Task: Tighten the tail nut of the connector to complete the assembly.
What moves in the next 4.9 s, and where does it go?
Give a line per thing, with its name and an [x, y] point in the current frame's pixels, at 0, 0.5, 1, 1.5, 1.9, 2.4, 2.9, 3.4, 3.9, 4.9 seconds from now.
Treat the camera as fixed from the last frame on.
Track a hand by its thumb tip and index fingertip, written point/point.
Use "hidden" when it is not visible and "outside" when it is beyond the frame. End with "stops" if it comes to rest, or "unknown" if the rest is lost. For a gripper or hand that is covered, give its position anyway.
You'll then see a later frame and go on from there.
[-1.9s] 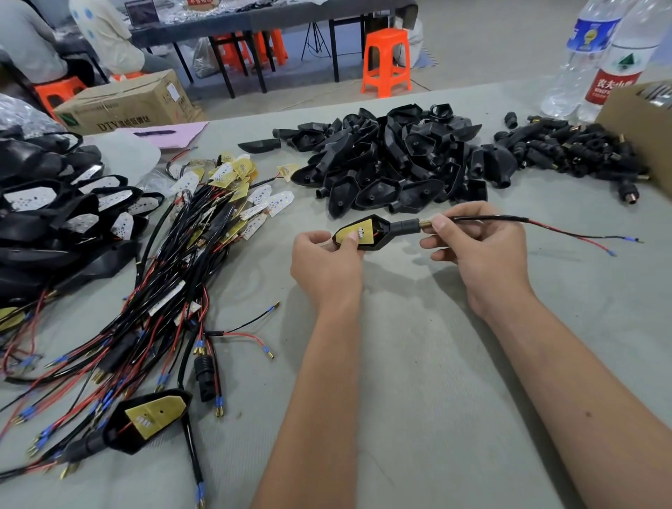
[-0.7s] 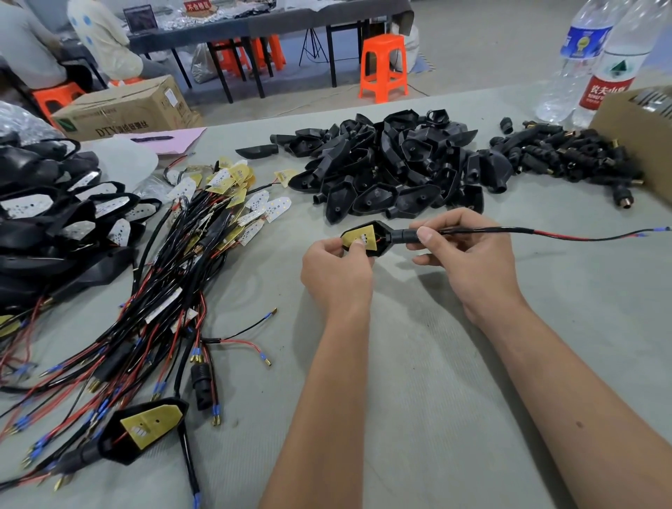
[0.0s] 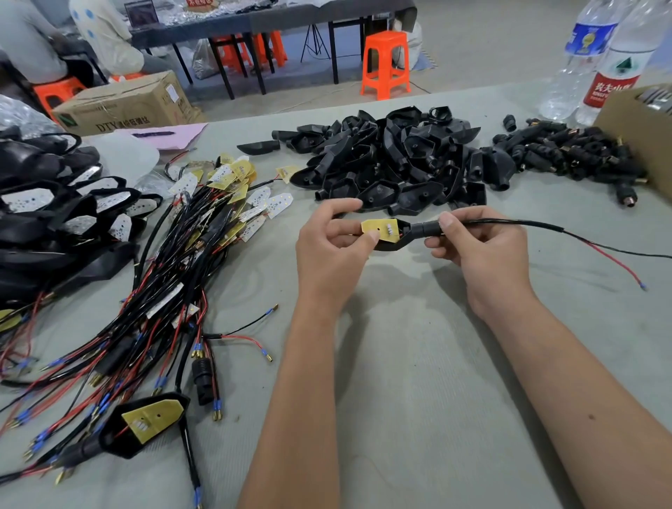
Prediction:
assembled black mirror housing with LED board and cable: [386, 233] [382, 237] [385, 226] [384, 230] [389, 236] [392, 233] [389, 234] [384, 240] [372, 234] [354, 240]
left hand: [373, 235]/[362, 211] [364, 227]/[360, 248] [369, 224]/[351, 241] [372, 237]/[361, 228] [375, 246]/[370, 231] [380, 239]/[378, 228] [375, 241]/[372, 229] [369, 253]/[369, 237] [361, 241]/[356, 230] [348, 249]/[343, 243]
right hand: [441, 216]/[444, 220] [440, 221]/[448, 217] [458, 211]/[459, 206] [454, 214]/[455, 209] [455, 213]/[454, 210] [459, 210]/[457, 209] [457, 210]/[459, 204] [461, 206]/[460, 215] [480, 195]/[467, 252] [401, 250]/[398, 248]

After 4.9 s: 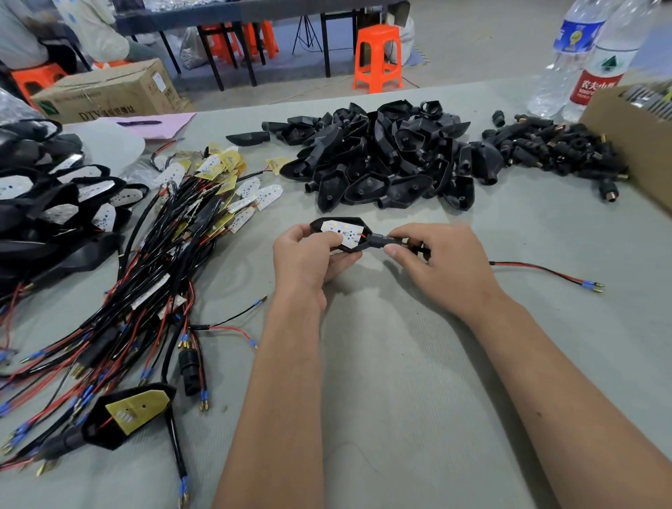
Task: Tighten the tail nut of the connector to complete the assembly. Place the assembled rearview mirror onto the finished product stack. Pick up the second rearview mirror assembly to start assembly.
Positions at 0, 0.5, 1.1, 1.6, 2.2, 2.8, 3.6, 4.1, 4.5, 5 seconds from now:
assembled black mirror housing with LED board and cable: [344, 233] [346, 236] [235, 153] outside [53, 296] stops
LED board with red and black wires: hidden hidden hidden hidden hidden hidden [229, 245] [369, 193] [472, 240] [492, 231]
left hand: [338, 241]/[333, 234] [331, 229]/[333, 233] [202, 267]/[218, 277] outside [91, 268]/[98, 263] [182, 264]/[174, 255] [200, 265]/[189, 241] [266, 205]/[268, 236] [358, 218]/[335, 209] [384, 238]/[357, 250]
right hand: [390, 242]/[387, 240] [388, 247]/[389, 245] [207, 192]/[214, 206] outside [121, 252]/[120, 262] [209, 256]/[218, 267] [220, 255]/[229, 259] [363, 182]/[371, 212] [484, 198]/[445, 241] [427, 225]/[426, 220]

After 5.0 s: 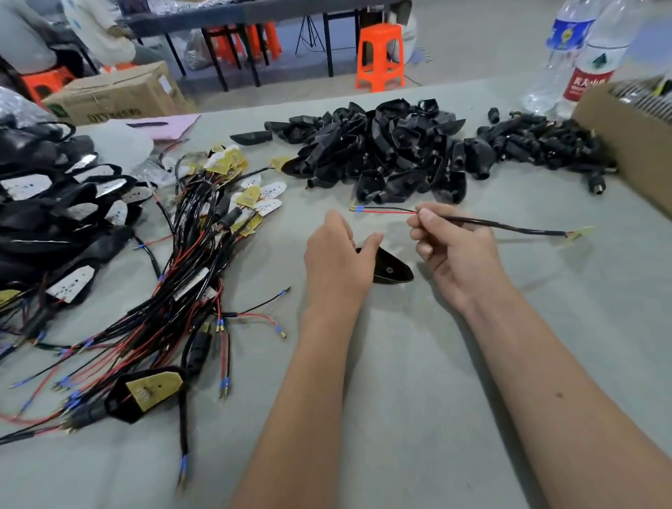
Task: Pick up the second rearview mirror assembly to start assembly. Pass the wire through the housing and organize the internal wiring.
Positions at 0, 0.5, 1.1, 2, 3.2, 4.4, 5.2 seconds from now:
LED board with red and black wires: [478, 221] [479, 218] [488, 216] [459, 214] [386, 231] [394, 231] [397, 235]
black plastic mirror housing shell: [387, 268] [372, 242] [375, 227] [395, 231] [444, 210] [489, 206] [458, 293]
left hand: [378, 230]/[352, 241] [346, 238]/[345, 243] [341, 248]/[364, 227] [355, 238]/[348, 237] [354, 247]/[353, 247] [327, 235]/[320, 253] [337, 181]/[358, 194]
right hand: [418, 217]/[416, 212] [413, 220]/[423, 214] [405, 229]/[417, 226] [363, 245]/[387, 212] [443, 199]/[441, 205] [484, 189]/[485, 203] [437, 281]/[484, 297]

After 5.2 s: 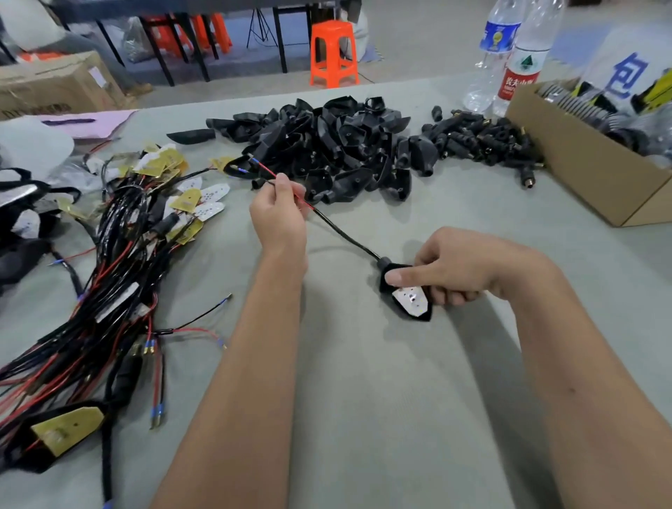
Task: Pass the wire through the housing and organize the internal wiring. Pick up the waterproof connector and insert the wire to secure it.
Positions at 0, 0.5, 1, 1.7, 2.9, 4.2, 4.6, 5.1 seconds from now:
LED board with red and black wires: [344, 235] [389, 284] [371, 289] [336, 324] [353, 309] [390, 290] stops
black plastic mirror housing shell: [405, 291] [430, 357] [416, 360] [416, 384] [418, 401] [410, 400] [410, 397] [407, 394]
black cylindrical waterproof connector: [527, 177] [491, 174] [454, 171] [376, 215] [369, 211] [390, 206] stops
left hand: [281, 180]/[304, 195] [419, 196]/[425, 210] [408, 200]/[409, 209] [349, 221]/[348, 227] [346, 215]/[341, 212] [319, 191]/[339, 201] [325, 193]/[336, 194] [338, 208]/[341, 206]
right hand: [384, 280]/[431, 292] [520, 182]/[513, 179] [442, 177]/[452, 171] [385, 213]/[383, 204] [369, 211]/[378, 201] [392, 202]/[394, 187] stops

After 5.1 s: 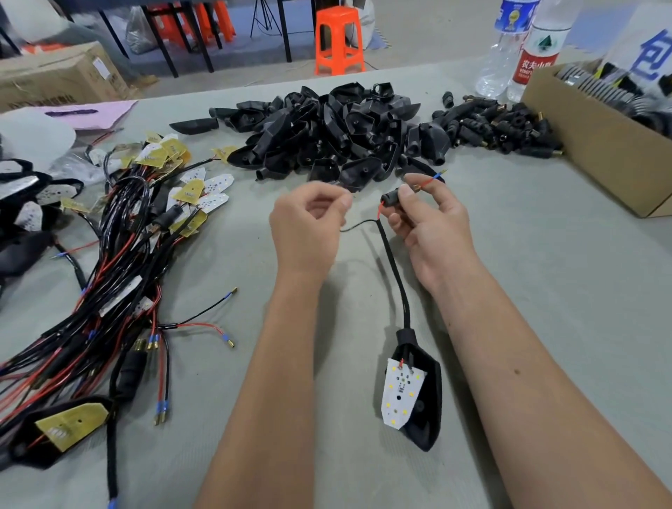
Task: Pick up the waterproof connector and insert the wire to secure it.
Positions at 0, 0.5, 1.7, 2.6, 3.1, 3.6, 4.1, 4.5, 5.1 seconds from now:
LED board with red and black wires: [399, 283] [397, 282] [390, 277] [393, 276] [401, 279] [387, 277] [381, 278] [374, 280] [381, 269]
black plastic mirror housing shell: [417, 394] [414, 392] [412, 383] [413, 374] [414, 373] [414, 371] [415, 371] [414, 365] [398, 356]
black cylindrical waterproof connector: [397, 195] [390, 199] [396, 196] [397, 194] [398, 193] [392, 193] [384, 197] [387, 196] [424, 207]
left hand: [345, 199]/[348, 197] [362, 214]/[366, 208] [355, 205]/[361, 203] [354, 212]/[357, 207] [364, 215]/[374, 213] [365, 215]/[371, 217] [361, 211]/[349, 206] [379, 211]/[373, 201] [398, 236]/[397, 235]
right hand: [401, 189]/[404, 180] [392, 194]/[394, 182] [396, 188]/[401, 181] [393, 189]/[407, 179] [395, 189]/[402, 184] [391, 189]/[400, 183] [380, 193]/[390, 187] [403, 174]/[390, 188] [479, 177]/[457, 185]

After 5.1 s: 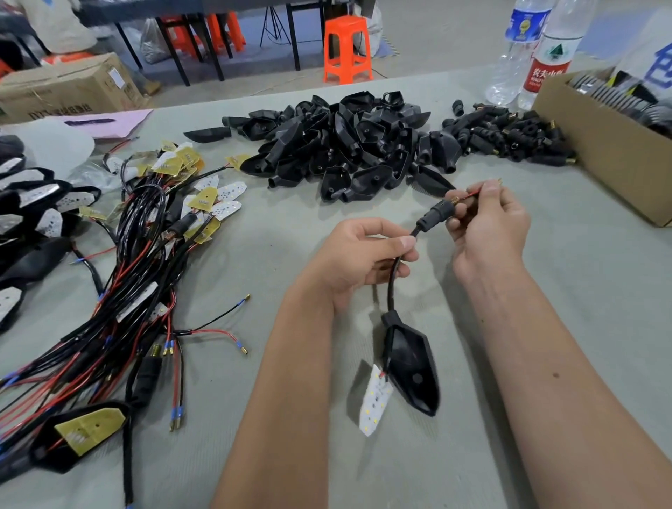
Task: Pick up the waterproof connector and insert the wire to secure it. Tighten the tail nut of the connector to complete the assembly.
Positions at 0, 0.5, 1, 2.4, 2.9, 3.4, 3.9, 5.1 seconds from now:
LED board with red and black wires: [393, 277] [360, 272] [353, 271] [373, 210] [375, 215] [368, 227] [371, 265] [373, 235]
black plastic mirror housing shell: [411, 365] [368, 348] [362, 338] [353, 323] [352, 326] [354, 333] [361, 334] [328, 308]
black cylindrical waterproof connector: [436, 215] [416, 209] [413, 203] [402, 200] [400, 205] [392, 211] [403, 223] [393, 218]
left hand: [410, 245]/[410, 244] [382, 232]/[392, 237] [378, 225]/[383, 228] [364, 215]/[370, 215] [365, 215]/[371, 218] [364, 213]/[365, 219] [392, 231]/[389, 238] [386, 241]/[381, 230]
right hand: [492, 186]/[470, 194] [449, 176]/[447, 183] [451, 169]/[451, 182] [424, 182]/[431, 192] [415, 192]/[421, 190] [412, 193]/[403, 195] [458, 184]/[436, 188] [430, 190]/[435, 189]

